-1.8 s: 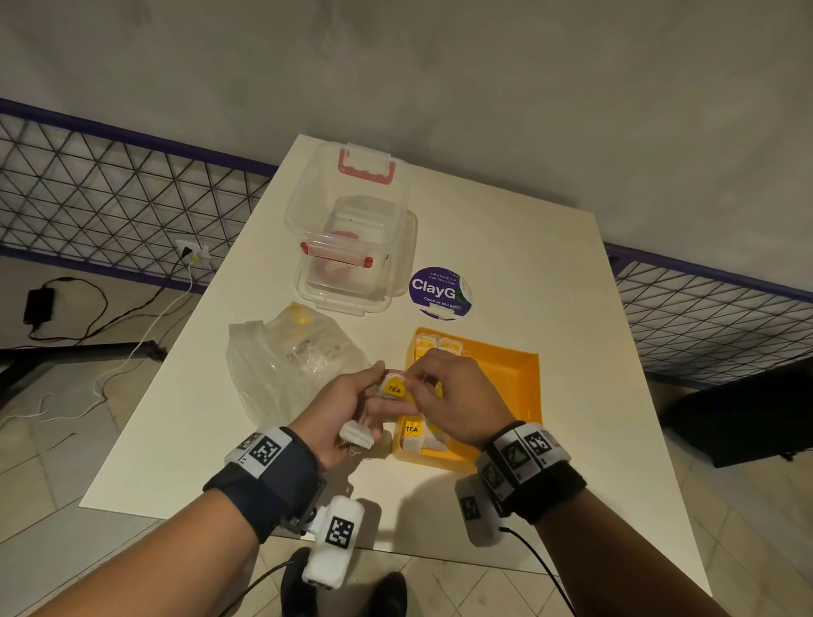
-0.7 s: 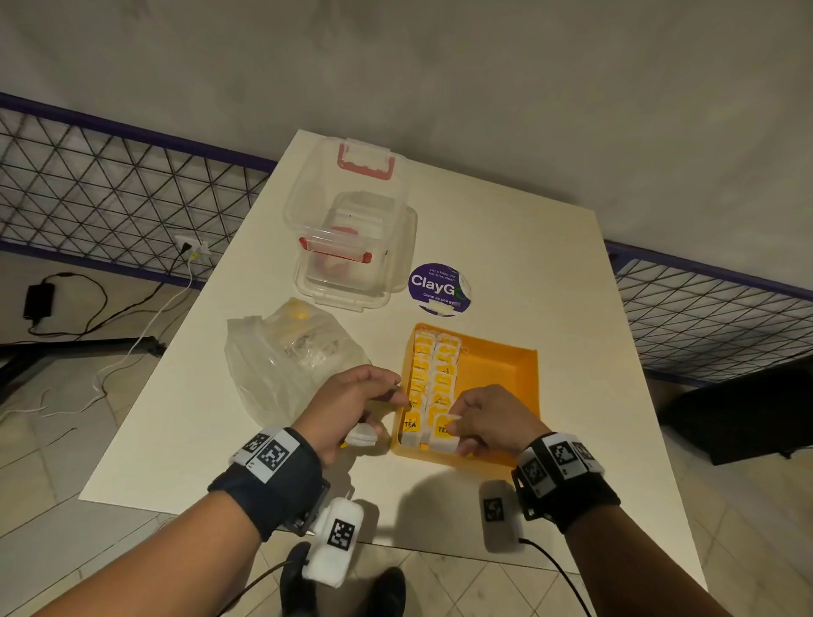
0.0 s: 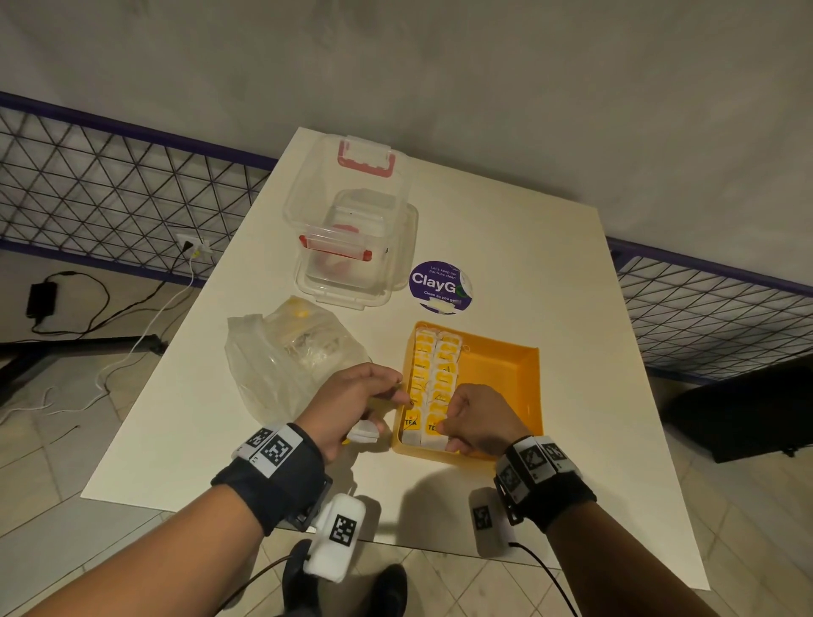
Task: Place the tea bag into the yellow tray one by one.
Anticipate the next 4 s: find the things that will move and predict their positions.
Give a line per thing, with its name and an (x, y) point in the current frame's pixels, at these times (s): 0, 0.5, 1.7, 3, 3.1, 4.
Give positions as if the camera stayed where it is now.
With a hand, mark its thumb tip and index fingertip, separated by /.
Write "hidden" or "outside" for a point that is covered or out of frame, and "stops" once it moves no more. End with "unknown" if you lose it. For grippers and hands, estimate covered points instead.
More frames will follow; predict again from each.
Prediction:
yellow-tagged tea bag: (363, 433) (369, 416) (411, 370) (474, 361) (471, 360) (463, 353)
left hand: (392, 377)/(401, 382) (376, 345)/(398, 370) (408, 374)/(415, 363) (245, 383)/(256, 376) (248, 386)/(261, 378) (257, 387)/(268, 381)
right hand: (441, 429)/(451, 417) (368, 445)/(366, 408) (419, 372)/(414, 361) (496, 361)/(482, 356) (496, 361)/(481, 357) (471, 350)/(472, 350)

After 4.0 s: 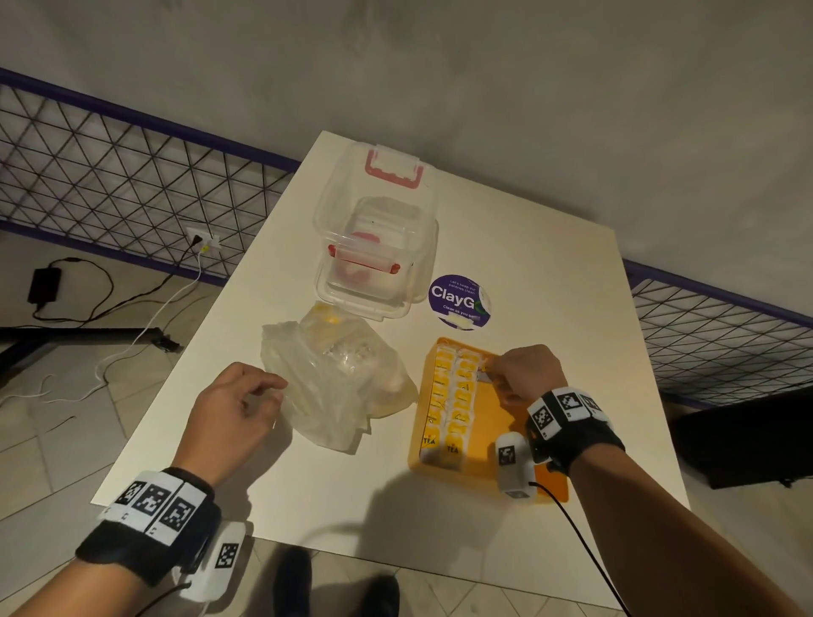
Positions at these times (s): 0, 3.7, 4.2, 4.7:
translucent plastic bag: (337, 374) (286, 362) (298, 353) (326, 329)
bunch of tea bags: (344, 346) hidden hidden (310, 412)
right hand: (492, 370)/(493, 370) (342, 271)/(346, 292) (388, 353)/(365, 329) (415, 315)/(404, 308)

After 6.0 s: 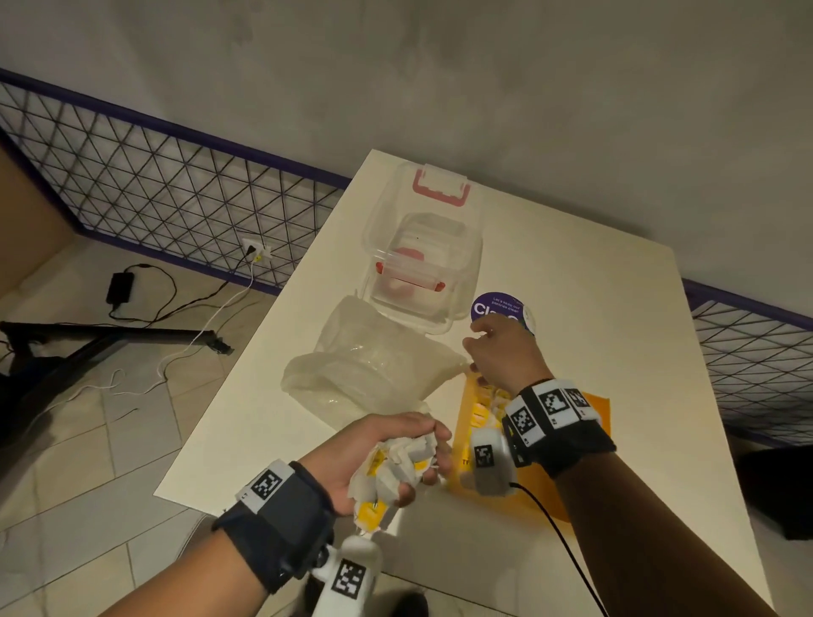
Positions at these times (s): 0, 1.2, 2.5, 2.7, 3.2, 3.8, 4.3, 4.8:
bunch of tea bags: (390, 476) (432, 393) (439, 431) (438, 432) (441, 433) (450, 424) (448, 429) (442, 440)
yellow-tagged tea bag: hidden (494, 432) (535, 407) (533, 403) (533, 402) (536, 402) (548, 400) (548, 400)
left hand: (437, 428)/(448, 440) (428, 345)/(445, 357) (465, 397)/(466, 407) (465, 400)/(467, 408) (468, 401)/(471, 410) (470, 391)/(478, 405) (461, 375)/(484, 398) (459, 388)/(473, 394)
right hand: (469, 342)/(467, 329) (495, 436)/(492, 423) (555, 403)/(538, 399) (557, 397)/(541, 396) (554, 390)/(556, 389) (535, 397)/(550, 403) (462, 429)/(446, 403) (450, 422)/(445, 410)

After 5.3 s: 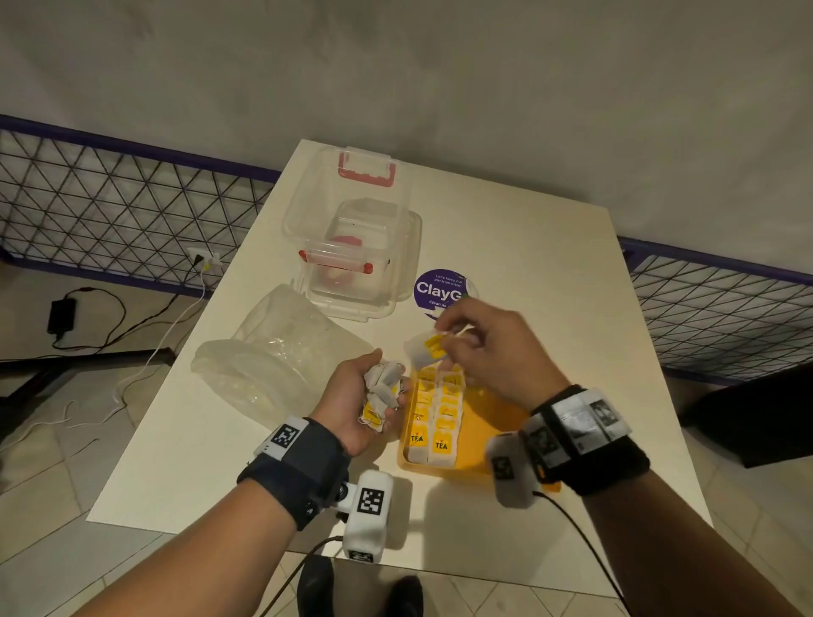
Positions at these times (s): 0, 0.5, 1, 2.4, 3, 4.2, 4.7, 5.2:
bunch of tea bags: (381, 393) (380, 394) (376, 400) (381, 387) (379, 399) (382, 411) stops
yellow-tagged tea bag: (426, 349) (476, 370) (479, 381) hidden hidden (474, 378) hidden hidden
yellow-tagged tea bag: hidden hidden hidden hidden (413, 360) (486, 414) (479, 388) (473, 390)
left hand: (386, 354)/(406, 371) (385, 355)/(405, 375) (381, 361)/(400, 380) (377, 348)/(408, 355) (398, 360)/(407, 352) (407, 382)/(411, 362) stops
right hand: (444, 339)/(438, 330) (497, 364)/(489, 365) (493, 377)/(482, 381) (397, 371)/(403, 371) (421, 358)/(422, 353) (497, 392)/(491, 399) (490, 370)/(485, 379) (492, 365)/(486, 374)

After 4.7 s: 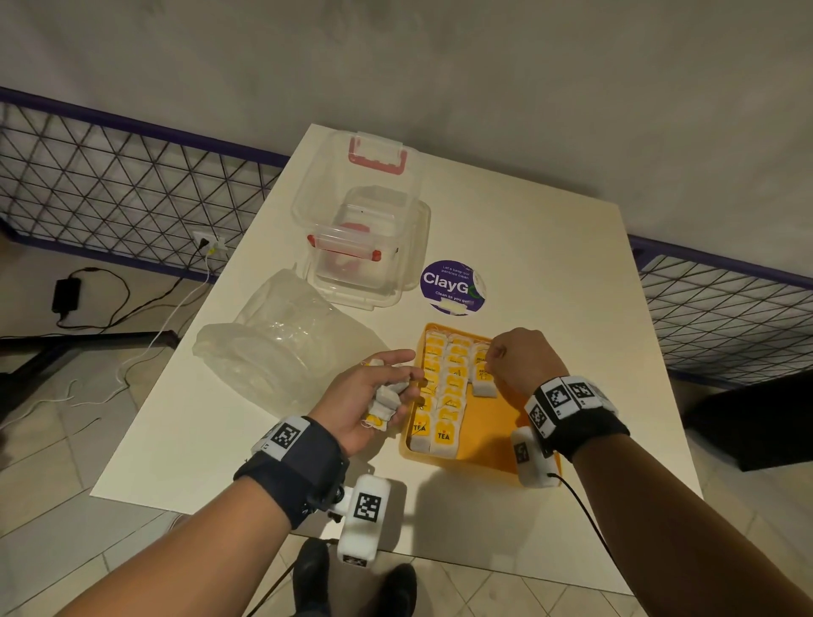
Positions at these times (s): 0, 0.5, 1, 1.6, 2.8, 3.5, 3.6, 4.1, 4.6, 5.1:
bunch of tea bags: (386, 401) (389, 401) (389, 380) (389, 372) (391, 373) (391, 374) (390, 373) (389, 364) (392, 362) (400, 363)
yellow-tagged tea bag: hidden hidden hidden hidden hidden hidden hidden hidden (424, 353) (447, 335)
left hand: (409, 372)/(415, 355) (414, 371)/(418, 355) (384, 336)/(410, 347) (394, 337)/(408, 340) (400, 340)/(407, 345) (397, 338)/(410, 347) (392, 336)/(409, 346) (384, 337)/(412, 345) (398, 336)/(416, 334) (416, 337)/(423, 336)
right hand: (496, 363)/(490, 371) (498, 358)/(491, 366) (420, 372)/(428, 364) (411, 365)/(402, 355) (496, 376)/(485, 380) (486, 365)/(494, 360) (469, 354)/(477, 349) (404, 388)/(392, 379) (435, 346)/(429, 334) (458, 332)/(459, 329)

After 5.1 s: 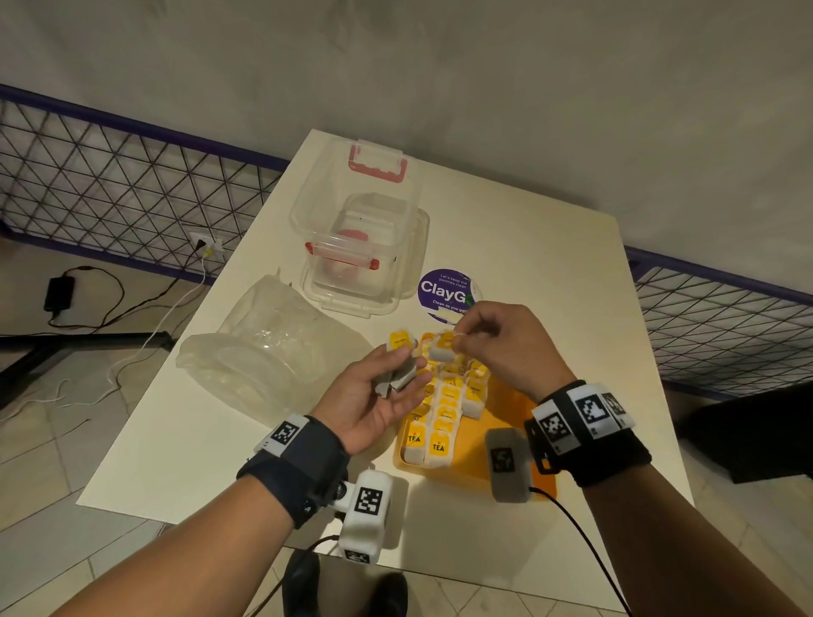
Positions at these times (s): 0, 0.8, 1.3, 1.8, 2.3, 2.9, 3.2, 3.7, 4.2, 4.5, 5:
bunch of tea bags: (396, 374) (399, 383) (398, 387) (409, 393) (397, 398) (395, 397) (394, 397) (394, 393) (373, 392) (391, 408) (390, 405)
yellow-tagged tea bag: (443, 347) (473, 413) (474, 414) (473, 418) (473, 418) hidden hidden hidden hidden hidden hidden
yellow-tagged tea bag: (400, 342) (402, 349) (401, 354) (415, 360) (459, 340) (474, 432) stops
yellow-tagged tea bag: hidden hidden hidden hidden hidden hidden hidden hidden (405, 398) (413, 379) (423, 363)
left hand: (413, 349)/(420, 347) (412, 359)/(421, 360) (410, 362)/(419, 363) (422, 368)/(431, 364) (406, 373)/(420, 367) (403, 376)/(420, 369) (403, 376)/(419, 370) (395, 370)/(416, 363) (386, 376)/(416, 363) (399, 379)/(414, 363) (410, 382)/(415, 360)
right hand: (455, 344)/(456, 341) (483, 404)/(480, 398) (481, 397)/(491, 396) (421, 357)/(422, 358) (468, 334)/(474, 335) (485, 425)/(487, 420) (477, 415)/(480, 407) (450, 370)/(452, 366) (402, 402)/(402, 378) (415, 378)/(425, 368) (432, 355)/(434, 356)

